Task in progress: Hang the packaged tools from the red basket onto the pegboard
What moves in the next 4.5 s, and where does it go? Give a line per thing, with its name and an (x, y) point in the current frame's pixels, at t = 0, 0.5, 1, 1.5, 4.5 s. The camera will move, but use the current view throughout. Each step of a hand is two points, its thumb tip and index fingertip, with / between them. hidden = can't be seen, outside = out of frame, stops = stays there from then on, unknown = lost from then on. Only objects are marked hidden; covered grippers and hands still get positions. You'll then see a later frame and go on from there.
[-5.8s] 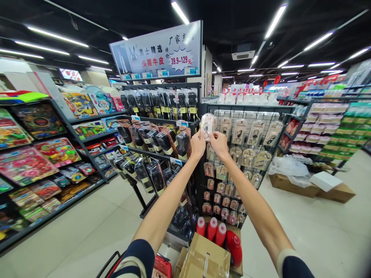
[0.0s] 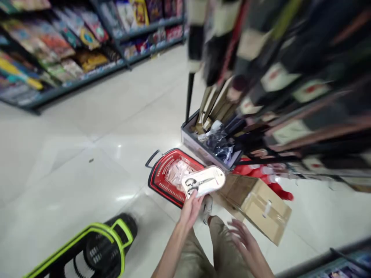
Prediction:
packaged black scissors: (203, 182) outside (326, 202) (275, 156) hidden
left hand: (197, 189)/(198, 183) outside/(317, 257) (293, 217)/(285, 210) (272, 203)/(273, 203) (193, 235)/(195, 239)

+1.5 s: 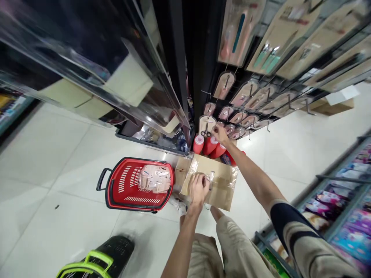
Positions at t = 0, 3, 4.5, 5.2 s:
left hand: (206, 178)/(208, 178) (158, 238)/(161, 240) unknown

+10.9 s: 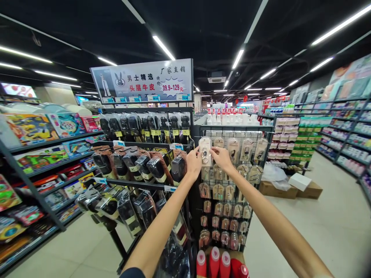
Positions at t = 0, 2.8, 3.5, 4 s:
packaged dark blue keychain: hidden outside (237, 230) (228, 182)
left hand: (200, 153)/(200, 146) outside (235, 237)/(234, 231) (225, 184)/(223, 178)
right hand: (210, 151)/(209, 149) outside (248, 235)/(245, 233) (236, 184)/(235, 183)

